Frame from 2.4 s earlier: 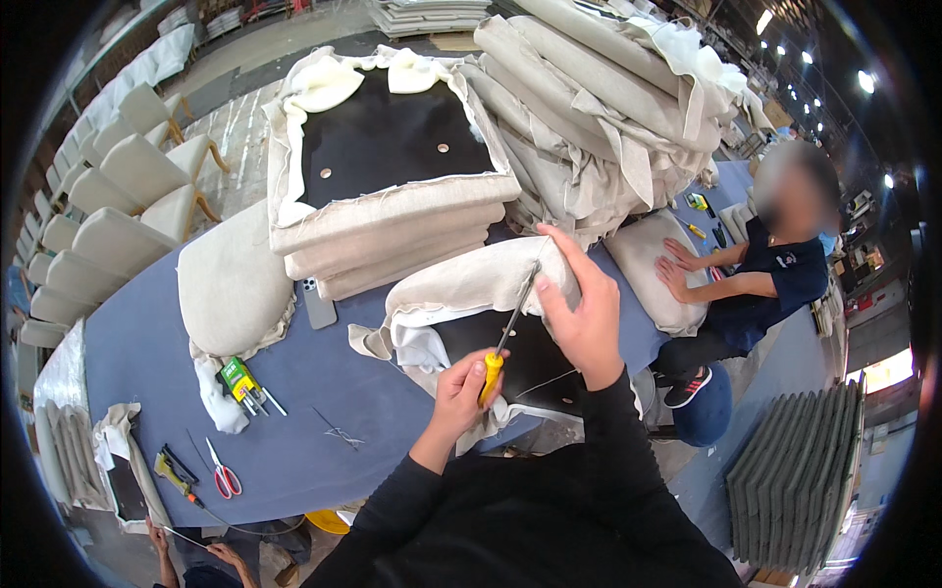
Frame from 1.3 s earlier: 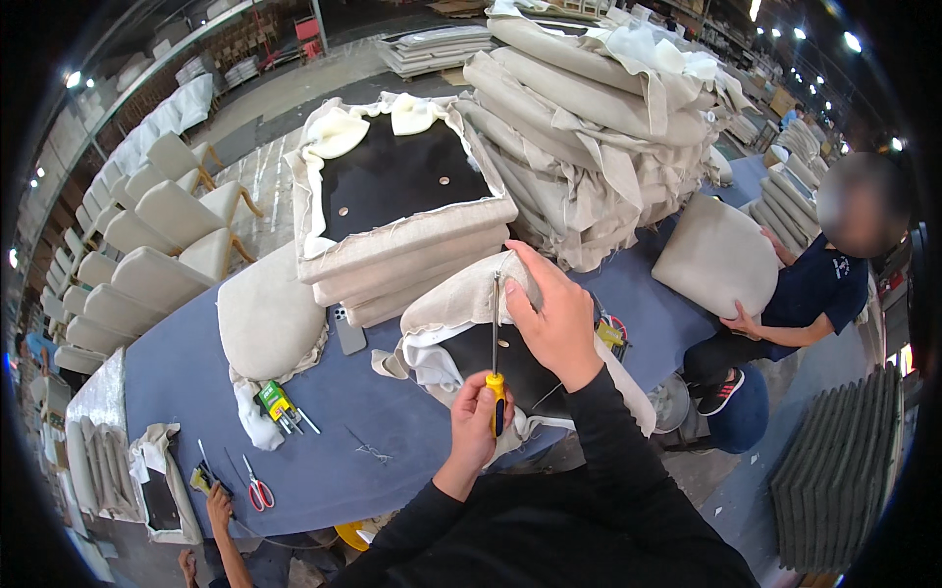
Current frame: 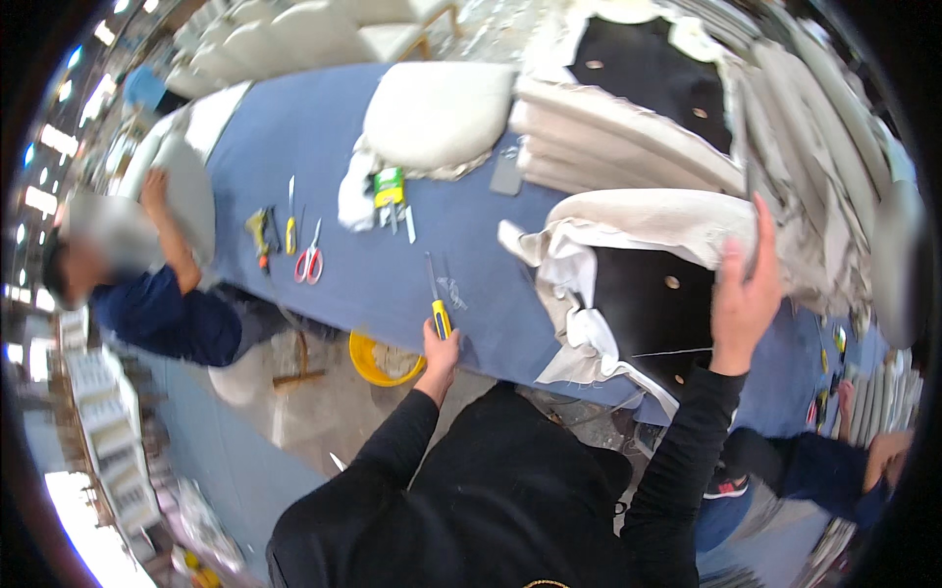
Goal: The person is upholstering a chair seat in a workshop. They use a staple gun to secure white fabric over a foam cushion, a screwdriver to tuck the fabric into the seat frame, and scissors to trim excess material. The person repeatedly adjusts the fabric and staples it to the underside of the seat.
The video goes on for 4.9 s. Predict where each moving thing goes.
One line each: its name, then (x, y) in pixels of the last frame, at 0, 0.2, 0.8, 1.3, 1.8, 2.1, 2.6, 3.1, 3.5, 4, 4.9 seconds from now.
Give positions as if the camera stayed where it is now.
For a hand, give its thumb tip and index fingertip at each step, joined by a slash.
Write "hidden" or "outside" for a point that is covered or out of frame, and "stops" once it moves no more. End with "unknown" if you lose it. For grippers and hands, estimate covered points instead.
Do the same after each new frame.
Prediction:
fabric-covered chair seat: (640, 294) (661, 284) (692, 316) (698, 299) (689, 276) (674, 275) (678, 289) (684, 281) (699, 288) (709, 278) (699, 323)
left hand: (456, 329)/(434, 319) (499, 305)/(491, 285) (717, 257)/(726, 242) (708, 226)/(712, 204) (693, 227)/(706, 195) (684, 208)/(685, 196) (679, 236)/(688, 224) (647, 344)/(676, 322) (709, 329)/(733, 301) (711, 336)/(735, 318) (696, 363)/(735, 303)
right hand: (729, 241)/(755, 200) (695, 270)/(745, 210) (771, 290)/(764, 269) (768, 265)/(764, 249) (729, 202)/(726, 188) (712, 195)/(712, 180) (705, 196)/(705, 178) (743, 279)/(747, 255) (730, 324)/(755, 300) (746, 315)/(748, 298) (705, 370)/(721, 350)

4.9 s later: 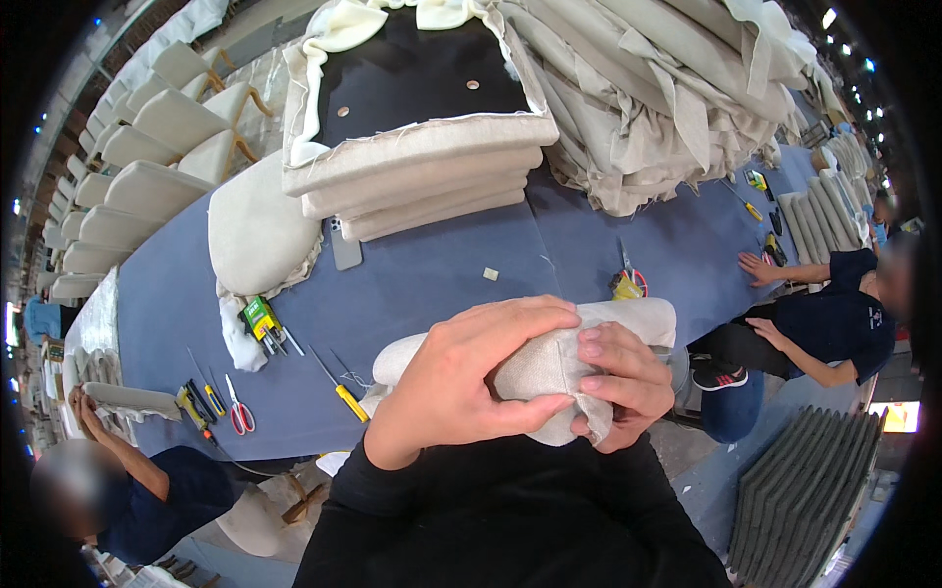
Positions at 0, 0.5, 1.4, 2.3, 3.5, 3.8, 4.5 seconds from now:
fabric-covered chair seat: (533, 365) (558, 359) (490, 315) (505, 338) (418, 324) (384, 326) (523, 360)
small beige square pad: (490, 273) (490, 273) (490, 273) (490, 273) (490, 273) (550, 285) (639, 340)
left hand: (554, 401)/(570, 314) (535, 405)/(546, 310) (333, 377)/(315, 317) (363, 489)/(322, 433) (252, 426)/(260, 374) (252, 460)/(237, 407) (506, 424)/(523, 343)
right hand: (564, 408)/(570, 383) (562, 395)/(549, 390) (575, 342)/(589, 321) (554, 316)/(556, 307) (547, 308)/(551, 297) (522, 297)/(531, 289) (669, 326)/(645, 338)

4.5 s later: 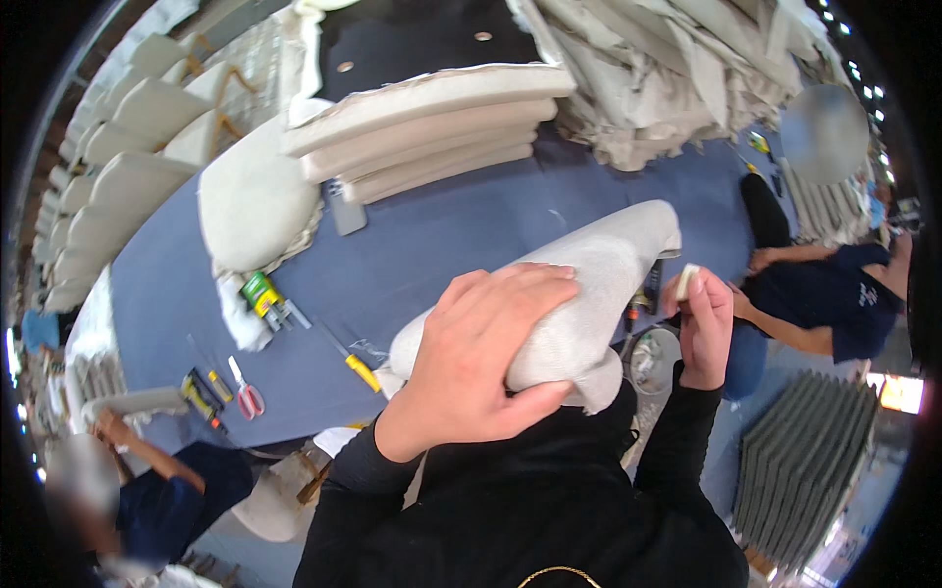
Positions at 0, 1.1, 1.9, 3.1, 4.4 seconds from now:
fabric-covered chair seat: (567, 309) (568, 219) (600, 237) (629, 256) (611, 233)
yellow pneumatic staple gun: (645, 294) hidden hidden hidden (626, 262)
small beige square pad: (686, 282) (625, 214) (693, 174) (759, 242) (611, 218)
left hand: (551, 378)/(568, 290) (603, 298)/(616, 211) (608, 313)/(635, 235) (678, 312)/(674, 239) (536, 280)/(517, 220)
right hand: (695, 273)/(670, 286) (633, 246)/(650, 287) (644, 269)/(676, 311) (691, 272)/(716, 281) (617, 291)/(635, 269)

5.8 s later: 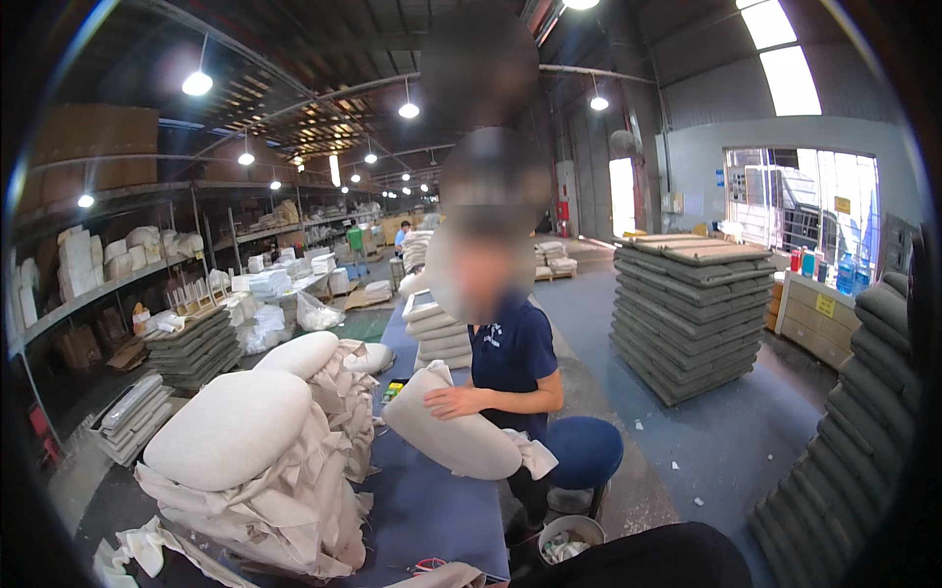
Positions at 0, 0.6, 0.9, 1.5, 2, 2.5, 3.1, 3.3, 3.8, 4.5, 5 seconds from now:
fabric-covered chair seat: (449, 578) (440, 576) outside outside outside outside outside outside outside outside outside
right hand: (485, 582)/(471, 573) (482, 581)/(470, 572) outside outside outside outside outside outside outside outside outside

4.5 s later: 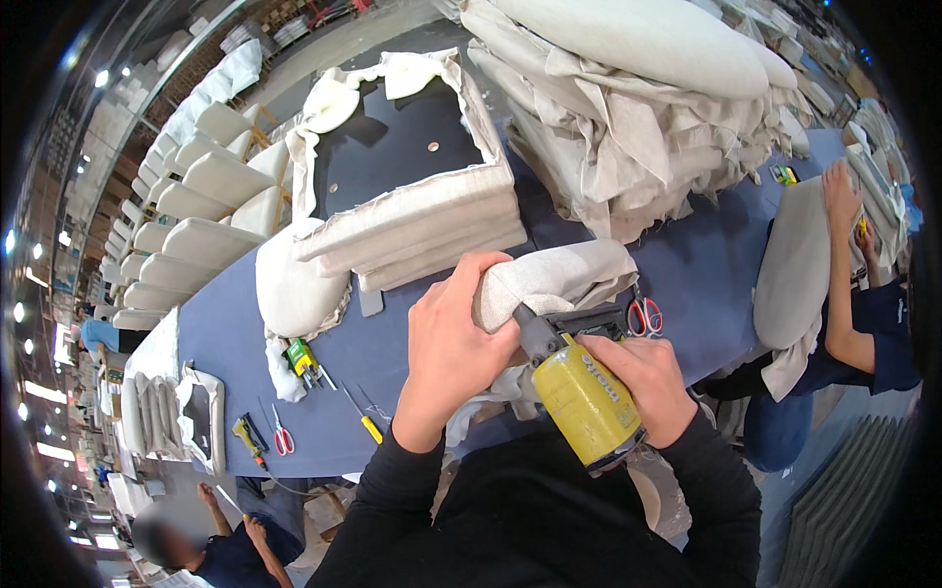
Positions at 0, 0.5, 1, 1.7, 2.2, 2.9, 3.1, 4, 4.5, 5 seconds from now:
fabric-covered chair seat: (537, 297) (546, 306) (556, 306) (473, 406) (463, 416) (406, 379) (373, 370) (482, 339) (496, 327) (482, 333)
yellow pneumatic staple gun: (583, 390) (589, 399) (614, 400) (673, 336) (669, 350) (669, 350) (669, 350) (669, 350) (673, 345) (675, 341)
left hand: (499, 313)/(501, 264) (519, 318)/(513, 265) (532, 331)/(522, 276) (434, 448)/(386, 416) (294, 465)/(321, 461) (364, 341)/(392, 339) (454, 398)/(464, 341) (315, 367)/(331, 357) (423, 299)/(439, 274) (436, 286)/(450, 242)
right hand: (598, 384)/(579, 339) (597, 392)/(589, 348) (606, 401)/(604, 352) (662, 347)/(680, 320) (570, 324)/(536, 331) (479, 347)/(465, 328) (486, 329)/(471, 315) (619, 271)/(604, 267) (658, 333)/(656, 325) (670, 354)/(683, 337)

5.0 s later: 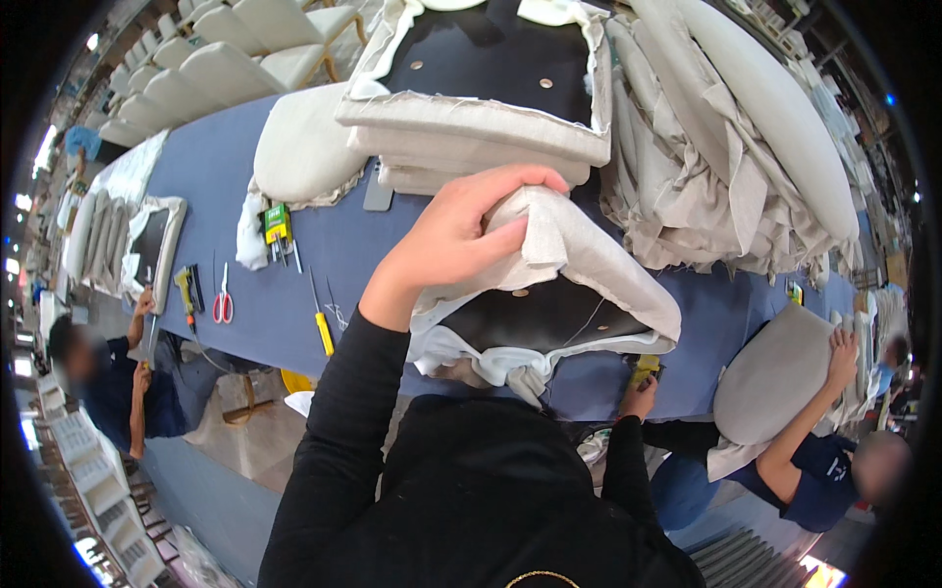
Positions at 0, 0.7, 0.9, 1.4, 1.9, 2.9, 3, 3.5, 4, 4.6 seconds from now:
fabric-covered chair seat: (545, 301) (589, 295) (590, 315) (581, 338) (589, 337) (524, 299) (522, 302) (555, 360) (578, 353) (521, 305)
yellow-handled screwdriver: (322, 323) (322, 323) (322, 323) (322, 323) (322, 323) (322, 323) (322, 323) (322, 323) (331, 325) (504, 372)
yellow pneumatic staple gun: (643, 373) (749, 373) (743, 392) (711, 383) (714, 391) (634, 389) (625, 392) hidden hidden hidden
left hand: (522, 228)/(553, 190) (624, 230)/(644, 204) (652, 253)/(673, 228) (668, 298)/(691, 265) (662, 303)/(688, 270) (500, 235)/(487, 187) (498, 239)/(484, 187) (425, 251)/(417, 235) (338, 328)/(336, 318) (502, 401)/(499, 356)
right hand: (629, 381)/(647, 372) (732, 371)/(732, 371) (745, 386)/(759, 355) (716, 396)/(731, 351) (713, 401)/(728, 361) (628, 384)/(639, 376) (647, 371)/(660, 364) (653, 373)/(695, 286) (688, 391)/(708, 329) (602, 291)/(625, 215)

